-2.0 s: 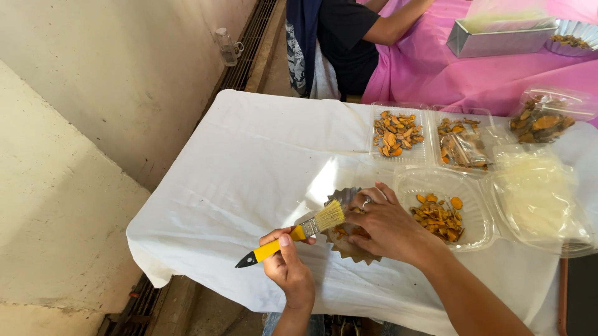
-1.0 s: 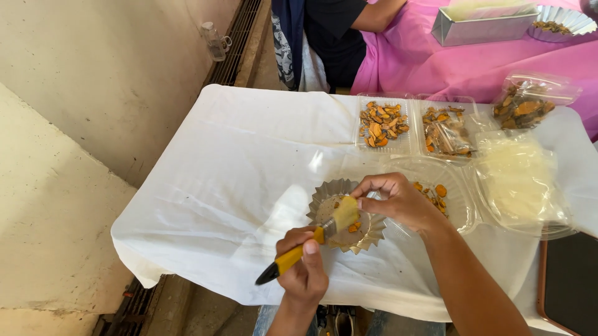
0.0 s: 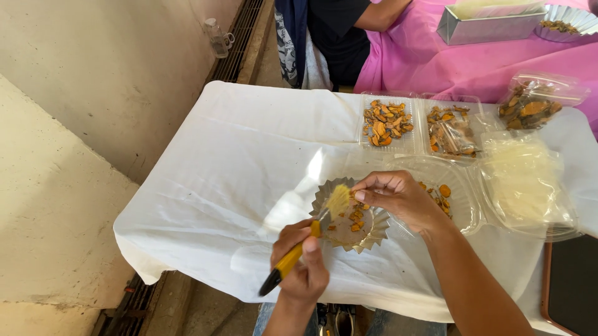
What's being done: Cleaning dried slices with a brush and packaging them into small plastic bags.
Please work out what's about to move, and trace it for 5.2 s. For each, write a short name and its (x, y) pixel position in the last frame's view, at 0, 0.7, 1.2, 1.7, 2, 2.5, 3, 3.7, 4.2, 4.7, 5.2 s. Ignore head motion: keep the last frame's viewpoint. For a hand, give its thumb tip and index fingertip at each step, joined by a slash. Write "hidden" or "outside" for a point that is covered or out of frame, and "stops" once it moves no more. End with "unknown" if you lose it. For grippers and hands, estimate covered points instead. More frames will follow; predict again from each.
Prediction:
yellow-handled paintbrush: (310, 234) (300, 231) (292, 224) (289, 222) (287, 222) (286, 223) (315, 231) (329, 232) (324, 236) (322, 240) (287, 222)
dried orange slice: (353, 194) (359, 211) (411, 189) hidden hidden hidden hidden hidden hidden hidden hidden
dried orange slice: hidden hidden hidden hidden (357, 225) (350, 210) (360, 194) (359, 187) (355, 186) (353, 192) (432, 203)
left hand: (316, 243)/(311, 234) (295, 233)/(298, 227) (286, 222)/(292, 220) (280, 220)/(288, 220) (276, 218)/(285, 221) (275, 221)/(284, 222) (315, 238)/(312, 226) (332, 236)/(327, 228) (332, 242)/(326, 233) (327, 240)/(325, 235) (280, 221)/(284, 225)
right hand: (359, 196)/(351, 191) (363, 208)/(357, 209) (421, 194)/(417, 195) (398, 189)/(398, 181) (357, 232)/(357, 220) (354, 213)/(351, 211) (361, 196)/(355, 194) (362, 191)/(355, 190) (361, 191)/(354, 187) (364, 193)/(357, 188) (432, 201)/(436, 208)

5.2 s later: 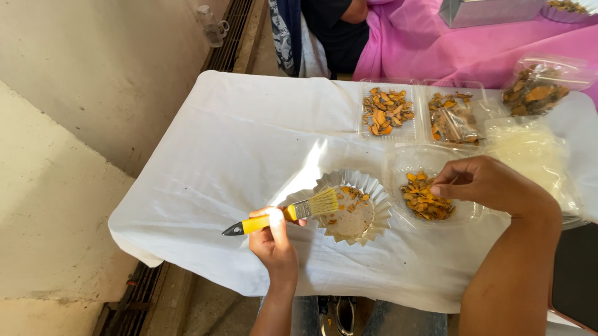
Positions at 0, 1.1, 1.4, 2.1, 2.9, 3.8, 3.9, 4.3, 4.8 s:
yellow-handled paintbrush: (283, 214) (285, 214) (285, 214) (311, 228) (303, 231) (286, 212) stops
dried orange slice: hidden (358, 198) (351, 202) (356, 183) (356, 190) hidden hidden hidden hidden
left hand: (276, 213)/(280, 217) (279, 212)/(284, 214) (281, 215)/(281, 223) (309, 242)/(306, 228) (295, 231)/(300, 224) (279, 210)/(289, 213) (279, 212)/(292, 221) (279, 208)/(286, 211) (273, 218)/(272, 219)
right hand: (431, 189)/(435, 196) (370, 200)/(359, 193) (362, 200)/(351, 204) (361, 184)/(355, 180) (363, 189)/(356, 186) (389, 191)/(390, 184) (363, 204)/(356, 192) (353, 214)/(348, 205) (350, 206)/(347, 206)

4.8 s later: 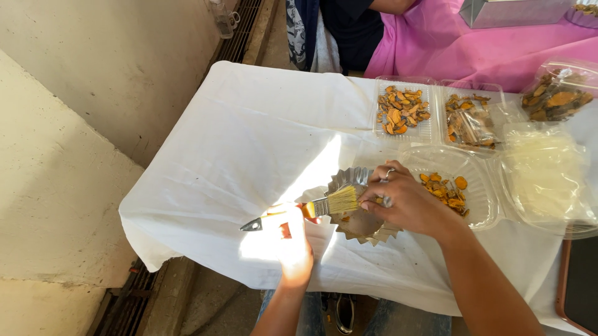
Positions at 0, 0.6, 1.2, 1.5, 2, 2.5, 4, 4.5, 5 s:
yellow-handled paintbrush: (301, 211) (325, 230) (331, 229) (339, 229) (347, 223) (326, 220) (305, 203) (301, 202) (299, 203)
dried orange slice: (360, 203) (376, 185) (375, 177) (372, 180) (374, 183) (371, 184) (437, 182) hidden hidden
left hand: (288, 215)/(287, 216) (326, 236)/(325, 226) (336, 238)/(332, 228) (344, 237)/(341, 227) (347, 233)/(345, 223) (331, 225)/(329, 216) (300, 198)/(323, 215) (291, 198)/(296, 201) (289, 198)/(296, 198)
right hand: (364, 207)/(361, 207) (381, 187)/(374, 187) (383, 181)/(375, 178) (380, 185)/(371, 178) (377, 191)/(370, 184) (378, 191)/(366, 182) (444, 183)/(434, 181) (408, 183)/(404, 175) (385, 205)/(377, 201)

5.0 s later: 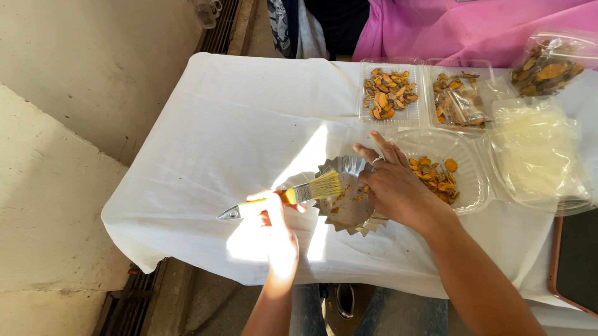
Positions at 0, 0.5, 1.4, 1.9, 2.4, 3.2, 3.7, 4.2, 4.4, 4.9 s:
yellow-handled paintbrush: (282, 198) (282, 200) (328, 224) (301, 229) (288, 212) (311, 215) (306, 217) (293, 212) stops
small dried orange slice: (365, 189) (359, 189) (360, 174) (364, 176) (363, 181) hidden hidden hidden hidden hidden
pinch of dried orange slice bits: hidden hidden hidden hidden hidden hidden hidden (345, 212) (345, 209) (352, 202)
left hand: (270, 194)/(278, 193) (273, 195)/(279, 196) (330, 230)/(326, 223) (307, 240)/(303, 227) (285, 220)/(287, 211) (318, 217)/(315, 209) (309, 224)/(306, 209) (292, 218)/(292, 204) stops
right hand: (372, 194)/(364, 189) (362, 192)/(365, 192) (360, 176)/(362, 180) (369, 177)/(368, 179) (371, 179)/(371, 181) (361, 181)/(361, 165) (362, 168)/(364, 167) (339, 230)/(345, 196) (339, 222)/(345, 201) (348, 211)/(351, 200)

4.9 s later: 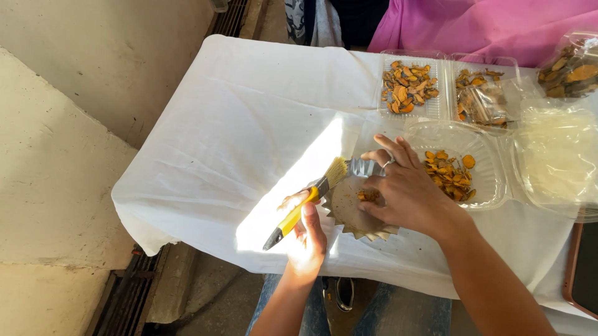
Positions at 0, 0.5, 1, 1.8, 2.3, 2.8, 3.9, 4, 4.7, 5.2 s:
yellow-handled paintbrush: (306, 202) (307, 202) (331, 230) (337, 228) (336, 221) (310, 206) stops
pinch of dried orange slice bits: (365, 196) (361, 194) (374, 172) (375, 170) (381, 171) (460, 163) hidden hidden hidden hidden
left hand: (305, 207)/(305, 193) (306, 209)/(304, 197) (331, 237)/(329, 225) (343, 235)/(341, 225) (339, 225)/(338, 218) (311, 207)/(313, 205) (306, 210)/(307, 204) stops
right hand: (360, 205)/(364, 194) (360, 195)/(367, 201) (381, 176)/(373, 172) (384, 172)/(375, 166) (390, 178)/(381, 172) (462, 164)/(475, 176) (381, 209)/(379, 206) (378, 214)/(381, 209) (371, 198)/(375, 202) (366, 210)/(370, 209)

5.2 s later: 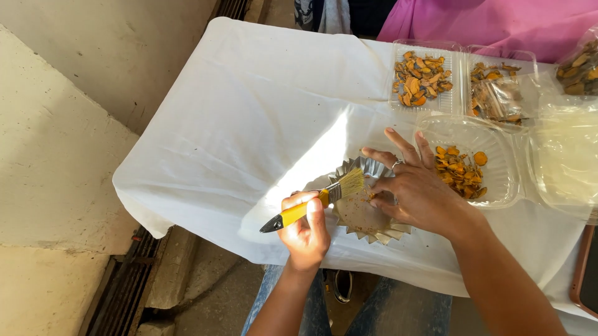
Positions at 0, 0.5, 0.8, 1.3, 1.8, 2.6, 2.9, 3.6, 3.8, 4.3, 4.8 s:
yellow-handled paintbrush: (314, 201) (314, 201) (313, 201) (348, 224) (352, 225) (320, 200) (316, 200) (309, 198) (308, 199) (309, 199) (331, 223)
small dried slice fragment: (372, 196) (372, 197) (375, 194) (395, 170) (395, 168) (460, 158) hidden hidden hidden hidden hidden
tiny dried slice crumb: hidden hidden hidden hidden hidden (376, 193) (376, 193) (376, 193) (371, 200) (373, 190) (382, 176)
left hand: (313, 204)/(314, 196) (312, 203)/(314, 196) (311, 204)/(312, 195) (345, 233)/(344, 220) (357, 236)/(353, 228) (320, 209)/(318, 197) (314, 207)/(314, 197) (304, 204)/(308, 194) (304, 203)/(308, 194) (305, 203)/(308, 194) (333, 230)/(331, 220)
right hand: (373, 205)/(376, 203) (376, 194)/(382, 201) (379, 196)/(381, 200) (392, 176)/(388, 178) (400, 167)/(396, 166) (463, 161)/(462, 163) (427, 166)/(428, 158) (389, 198)/(379, 200) (373, 203)/(379, 203) (377, 194)/(384, 201) (386, 177)/(385, 180)

